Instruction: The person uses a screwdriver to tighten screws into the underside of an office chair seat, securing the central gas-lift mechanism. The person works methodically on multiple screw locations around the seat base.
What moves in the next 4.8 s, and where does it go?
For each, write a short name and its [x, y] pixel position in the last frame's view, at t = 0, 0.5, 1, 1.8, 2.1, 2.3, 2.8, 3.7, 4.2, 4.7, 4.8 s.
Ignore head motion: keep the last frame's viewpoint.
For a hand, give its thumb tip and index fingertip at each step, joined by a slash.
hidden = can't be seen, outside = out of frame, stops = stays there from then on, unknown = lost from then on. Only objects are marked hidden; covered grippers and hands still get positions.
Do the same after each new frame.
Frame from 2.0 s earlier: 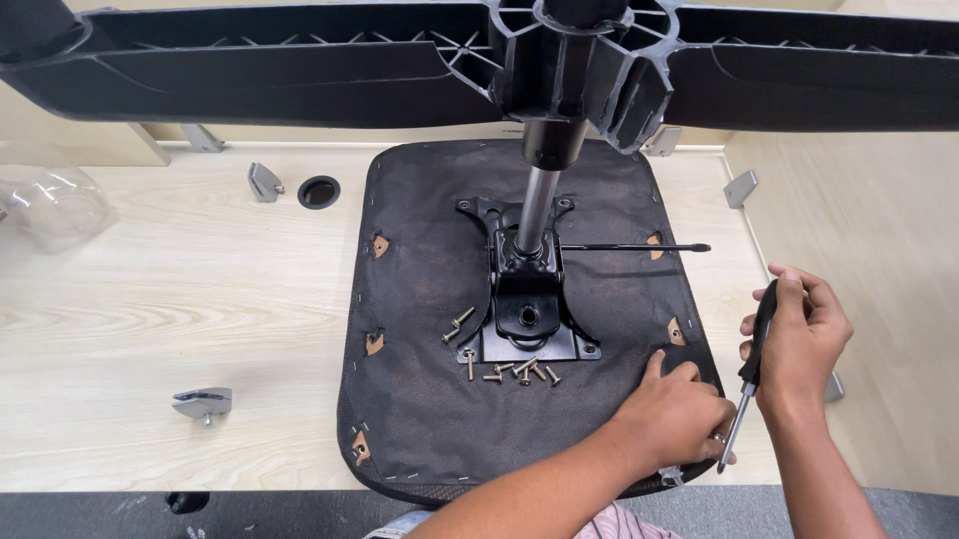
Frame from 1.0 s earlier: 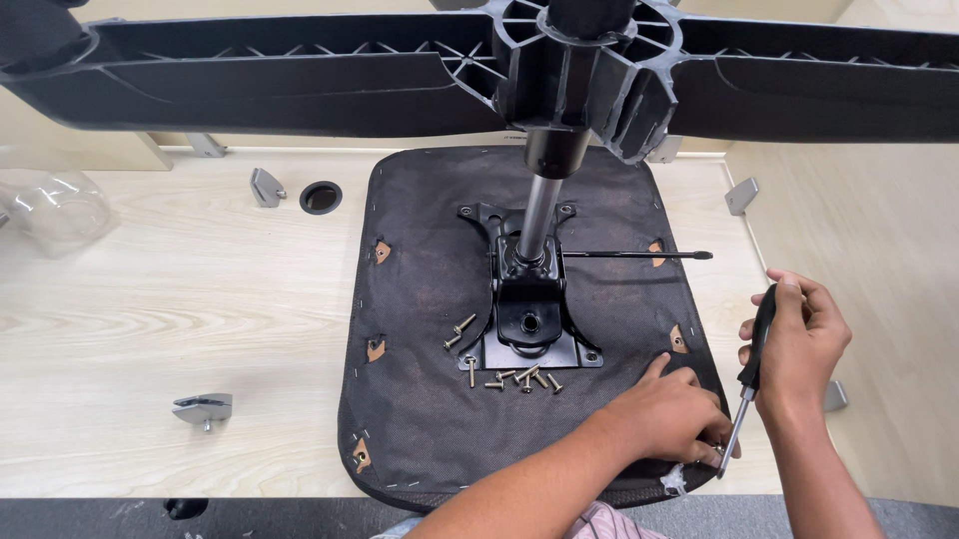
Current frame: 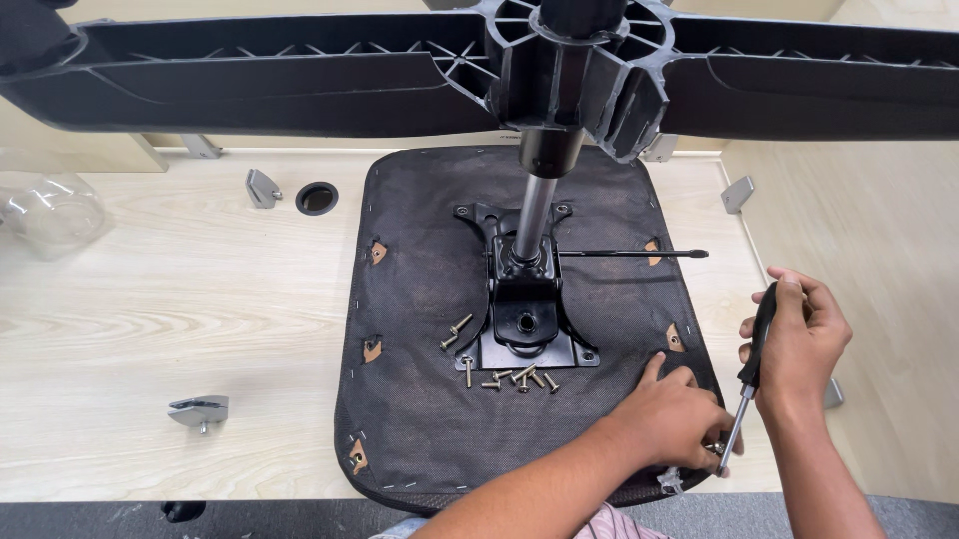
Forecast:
black-handled screwdriver: [752, 367] [750, 365] [746, 366] [747, 366] [749, 365] [748, 368] [750, 374] [766, 383] [763, 379] [769, 379] [771, 378]
left hand: [725, 477]/[724, 447] [730, 478]/[724, 447] [730, 475]/[715, 447] [719, 467]/[731, 449] [718, 464]/[716, 441] [719, 468]/[709, 441] [715, 460]/[717, 440] [728, 440]/[704, 452] [723, 443]/[718, 442] [743, 460]/[693, 453] [749, 468]/[698, 443]
right hand: [788, 276]/[768, 275] [784, 274]/[764, 273] [780, 275]/[761, 273] [783, 275]/[762, 272] [784, 275]/[764, 273] [783, 277]/[762, 274] [785, 281]/[764, 280] [806, 289]/[783, 287] stops

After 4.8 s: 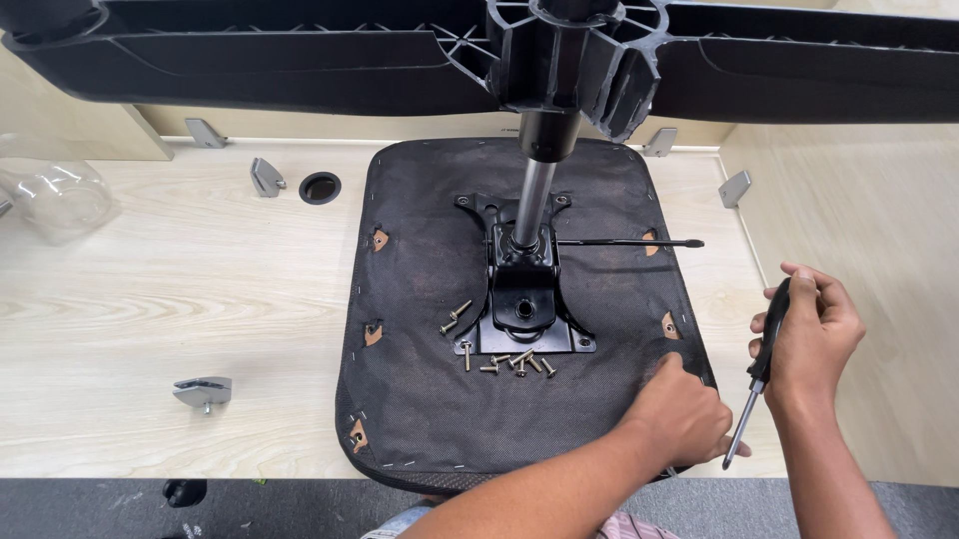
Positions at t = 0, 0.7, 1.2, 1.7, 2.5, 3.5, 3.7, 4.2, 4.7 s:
black-handled screwdriver: [761, 362] [766, 363] [766, 365] [765, 367] [690, 373] [661, 379] stops
left hand: [739, 451]/[690, 428] [714, 428]/[687, 438] [714, 424]/[721, 421] [729, 415]/[701, 415] [524, 354]/[520, 344] [539, 387]/[541, 360] [542, 387]/[546, 367] [553, 381]/[544, 375] [585, 341]/[595, 326]
right hand: [802, 272]/[781, 271] [811, 273]/[789, 272] [811, 275]/[787, 274] [809, 274]/[787, 273] [673, 288]/[669, 283] [652, 299]/[645, 307] stops

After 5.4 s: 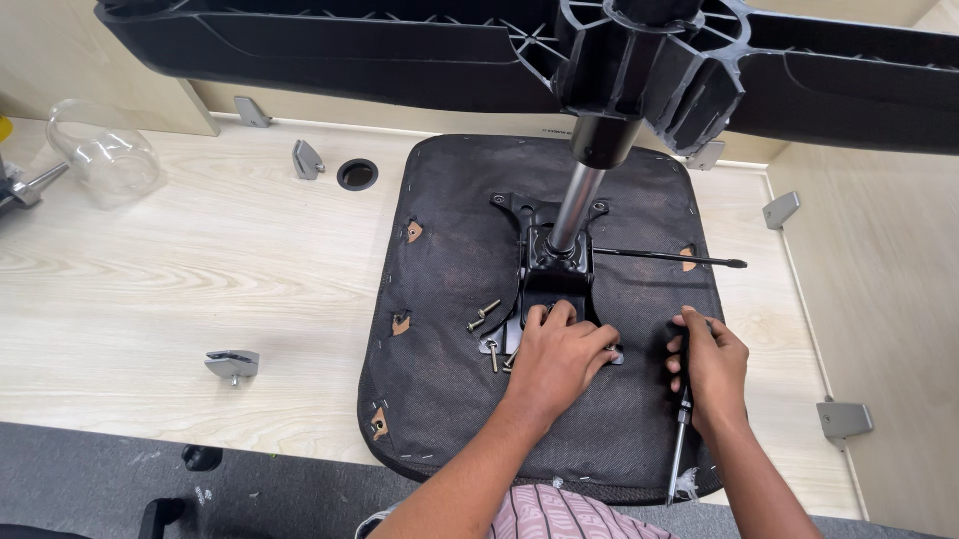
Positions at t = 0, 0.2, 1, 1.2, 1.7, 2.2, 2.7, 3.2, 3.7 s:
black-handled screwdriver: [685, 398] [685, 397] [686, 397] [686, 395] [697, 311] [677, 320] [691, 315] [670, 320] [660, 317]
right hand: [686, 311]/[673, 325] [687, 311]/[674, 325] [687, 312]/[675, 325] [702, 314]/[680, 312] [739, 253]/[750, 232] [711, 273]/[729, 252] [746, 270]/[764, 257] [692, 280]/[716, 267] [683, 280]/[698, 253]

